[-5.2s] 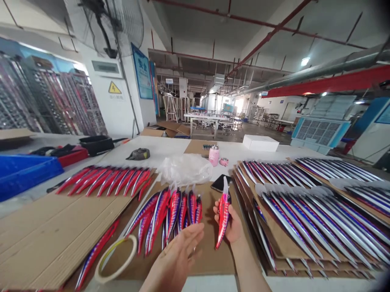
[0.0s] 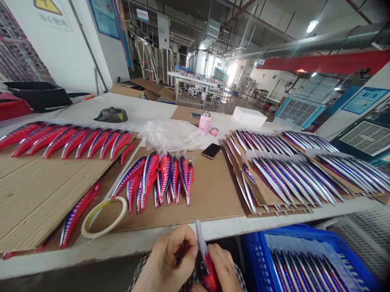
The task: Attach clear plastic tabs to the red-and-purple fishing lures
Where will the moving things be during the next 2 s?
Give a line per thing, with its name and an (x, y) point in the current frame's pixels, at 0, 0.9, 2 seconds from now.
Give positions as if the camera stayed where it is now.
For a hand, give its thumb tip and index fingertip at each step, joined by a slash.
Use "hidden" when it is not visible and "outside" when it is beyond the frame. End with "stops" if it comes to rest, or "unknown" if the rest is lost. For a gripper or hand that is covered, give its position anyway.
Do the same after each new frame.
left hand: (194, 247)/(189, 260) (195, 249)/(189, 252) (192, 251)/(187, 260)

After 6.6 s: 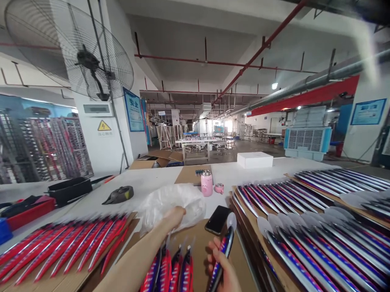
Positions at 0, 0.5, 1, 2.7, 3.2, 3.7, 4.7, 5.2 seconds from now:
red-and-purple fishing lure: (222, 255) (221, 253) (220, 256) hidden hidden outside hidden hidden
left hand: (188, 215)/(185, 213) (191, 209)/(188, 207) (189, 206)/(186, 205) unknown

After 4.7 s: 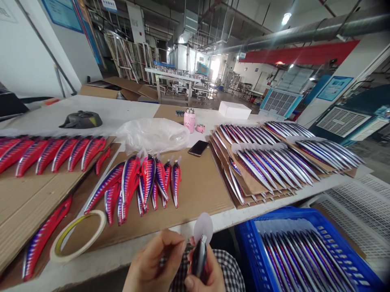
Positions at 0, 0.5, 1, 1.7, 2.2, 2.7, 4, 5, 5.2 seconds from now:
right hand: (187, 283)/(196, 241) (184, 278)/(195, 241) (186, 272)/(199, 240) (192, 269)/(201, 239) (196, 274)/(201, 238) (197, 274)/(197, 237) (196, 283)/(196, 242) stops

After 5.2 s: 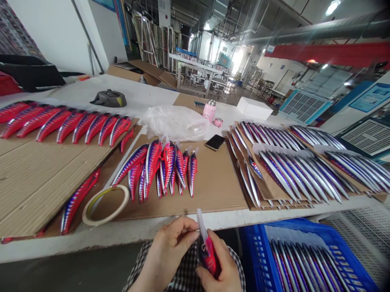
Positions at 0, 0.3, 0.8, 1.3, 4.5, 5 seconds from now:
red-and-purple fishing lure: (193, 173) (193, 173) (193, 173) (193, 173) (212, 164) (218, 161)
left hand: (196, 233)/(198, 234) (197, 236)/(198, 237) (200, 234)/(203, 239) (198, 233)/(197, 242) unknown
right hand: (206, 269)/(207, 233) (209, 270)/(207, 234) (207, 271)/(207, 233) (209, 267)/(210, 235) (212, 160)/(207, 153) (219, 154)/(213, 153)

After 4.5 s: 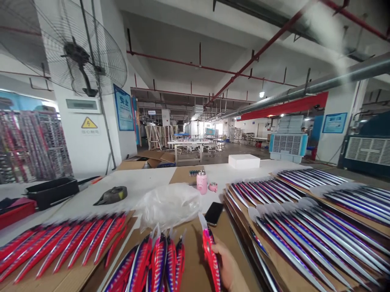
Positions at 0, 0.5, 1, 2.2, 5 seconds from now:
red-and-purple fishing lure: (211, 255) (220, 243) (220, 239) (221, 243) outside
right hand: (211, 248)/(205, 237) (217, 235)/(212, 233) (217, 232)/(210, 232) (217, 233)/(211, 233) outside

